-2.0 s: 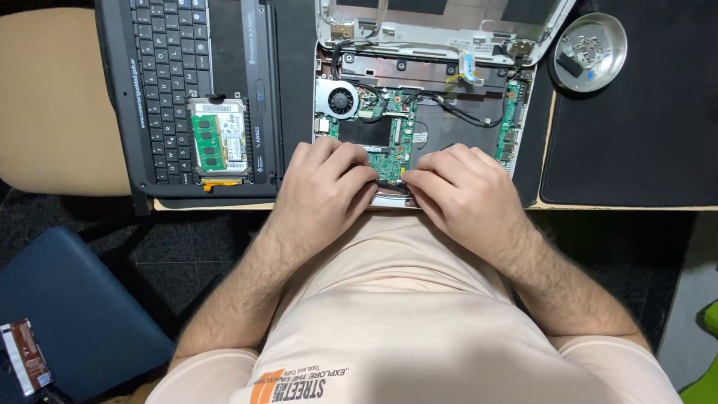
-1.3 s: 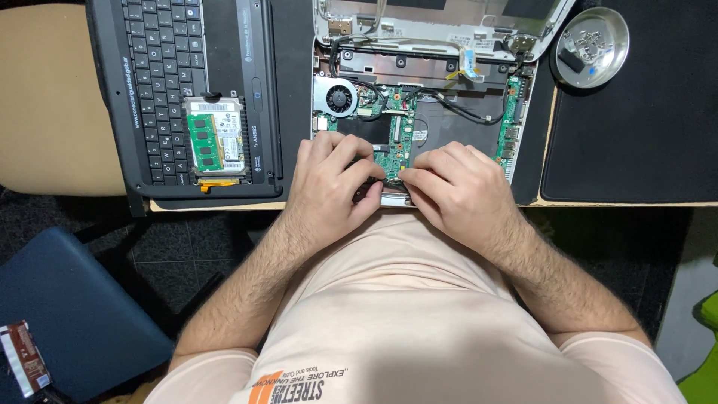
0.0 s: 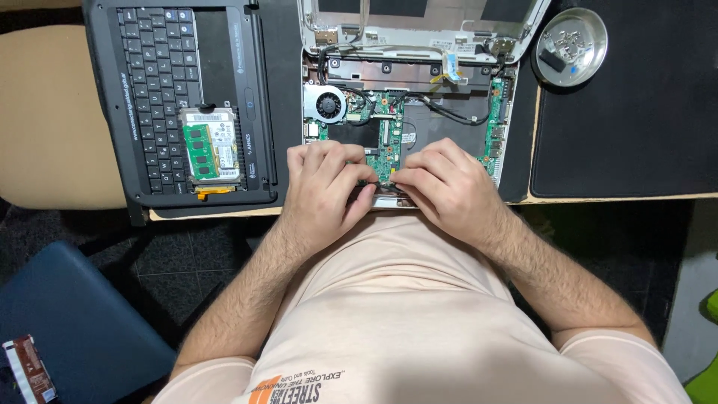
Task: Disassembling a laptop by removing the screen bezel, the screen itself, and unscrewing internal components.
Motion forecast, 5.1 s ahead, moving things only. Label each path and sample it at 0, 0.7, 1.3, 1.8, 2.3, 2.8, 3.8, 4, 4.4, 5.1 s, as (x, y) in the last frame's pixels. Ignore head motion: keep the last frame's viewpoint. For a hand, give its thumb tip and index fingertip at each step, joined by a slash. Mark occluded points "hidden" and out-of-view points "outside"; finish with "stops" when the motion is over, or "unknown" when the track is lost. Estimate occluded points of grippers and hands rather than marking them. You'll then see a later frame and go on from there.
orange-handled screwdriver: hidden (492, 188) (492, 188) (492, 188) (492, 188) (534, 144) (543, 129) (509, 122) (493, 131) (377, 94)
thin gray cable with black ends: (385, 187) (389, 190) (265, 139) (269, 126) (245, 139) (238, 132) stops
left hand: (373, 181)/(370, 180) (323, 193)/(325, 186) (224, 193)/(231, 208) (249, 173)/(242, 196) (241, 176)/(238, 188) (342, 159)/(343, 140) (320, 155)/(336, 143) (318, 158)/(335, 147) (340, 157)/(338, 145) (356, 147)/(356, 129)
right hand: (398, 176)/(397, 177) (482, 207)/(498, 166) (471, 181)/(503, 140) (459, 182)/(488, 147) (457, 184)/(489, 148) (507, 139)/(525, 136) (520, 125)/(554, 101) (511, 121)/(532, 90) (469, 134)/(506, 116) (372, 117)/(396, 91)

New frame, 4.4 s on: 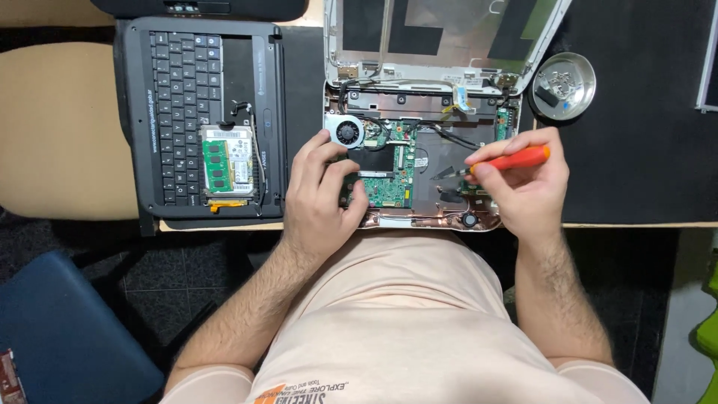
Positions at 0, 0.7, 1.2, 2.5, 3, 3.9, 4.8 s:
orange-handled screwdriver: (507, 162) (406, 126) (401, 134) (390, 137) (361, 143) (541, 178) (549, 176)
opened white laptop chassis: (418, 155) (418, 155) (418, 155) (418, 155) (418, 155) (418, 155) (423, 170)
left hand: (356, 179)/(355, 168) (370, 171)/(371, 154) (377, 173)/(378, 154) (374, 175)/(374, 158) (369, 175)/(368, 162) (376, 175)/(373, 147) (334, 185)/(341, 162)
right hand: (476, 162)/(510, 147) (389, 144)/(412, 121) (389, 146)/(408, 127) (387, 136)/(400, 125) (368, 147)/(373, 133) (517, 165)/(515, 166) (534, 166)/(534, 170)

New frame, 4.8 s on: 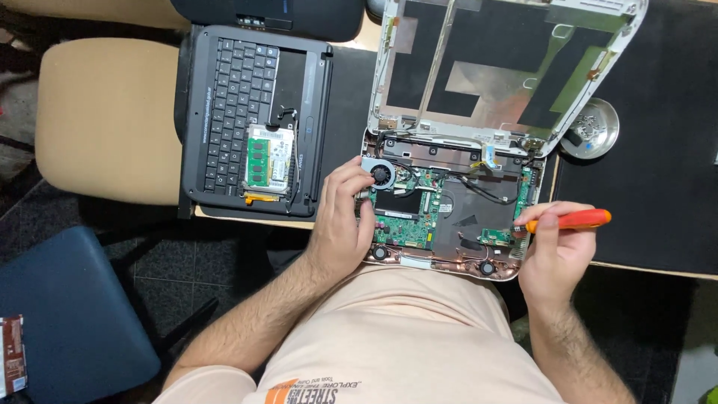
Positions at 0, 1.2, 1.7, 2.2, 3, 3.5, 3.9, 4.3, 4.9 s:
orange-handled screwdriver: (564, 221) (432, 142) (427, 150) (435, 142) (448, 184) hidden hidden hidden hidden
left hand: (360, 200)/(371, 181) (370, 186)/(365, 160) (376, 190)/(357, 149) (377, 184)/(382, 157) (393, 164)/(397, 162) (396, 161)/(396, 162) stops
right hand: (550, 209)/(550, 213) (411, 150)/(422, 136) (412, 158)/(419, 145) (420, 152)/(426, 138) (450, 191)/(444, 186) (426, 171)/(425, 168) (423, 170)/(421, 169) stops

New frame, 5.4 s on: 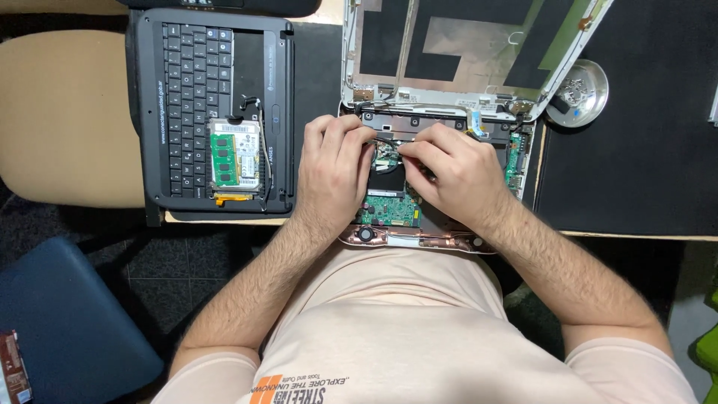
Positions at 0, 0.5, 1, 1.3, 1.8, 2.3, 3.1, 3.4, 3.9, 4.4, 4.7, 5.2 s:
orange-handled screwdriver: hidden hidden hidden hidden hidden hidden (472, 168) (462, 174) (441, 192) (443, 200) (512, 204) (573, 190)
left hand: (368, 142)/(373, 135) (372, 152)/(372, 152) (371, 153)/(374, 153) (372, 153)/(375, 154) (372, 153)/(376, 154) (378, 157)/(377, 153) (406, 173)/(409, 161) (405, 172)/(407, 161) (404, 173)/(407, 160) (405, 175)/(408, 161) (391, 171)/(395, 160) (352, 231)/(352, 220)
right hand: (407, 153)/(405, 153) (400, 157)/(401, 158) (398, 156)/(405, 160) (398, 154)/(403, 160) (399, 153)/(398, 158) (442, 150)/(437, 147) (447, 162)/(469, 157) (439, 168)/(460, 167) (425, 185)/(440, 191) (428, 194)/(434, 202) (482, 190)/(523, 181) (560, 183)/(574, 181)

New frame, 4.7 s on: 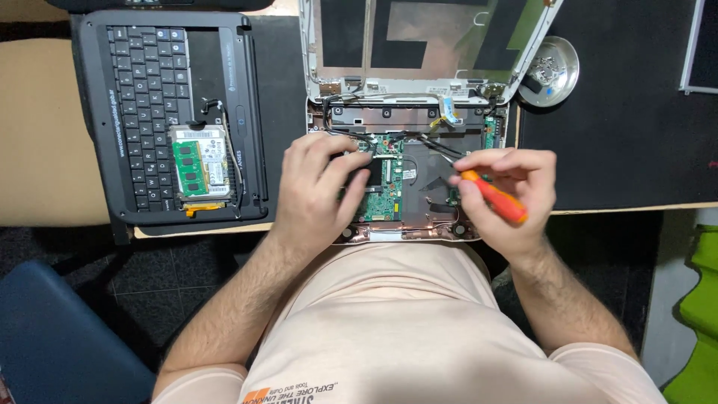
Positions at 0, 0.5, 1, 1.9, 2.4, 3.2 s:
orange-handled screwdriver: (488, 193) (549, 173) (555, 177) (561, 180) (560, 176) (555, 183)
left hand: (365, 169)/(368, 158) (331, 233)/(329, 223) (325, 233)/(325, 228) (333, 243)/(321, 226) (326, 244)/(303, 228) (324, 239)/(306, 186)
right hand: (458, 181)/(498, 169) (535, 167)/(548, 164) (556, 174)/(558, 166) (508, 183)/(551, 179) (516, 187)/(548, 177) (517, 177)/(544, 183)

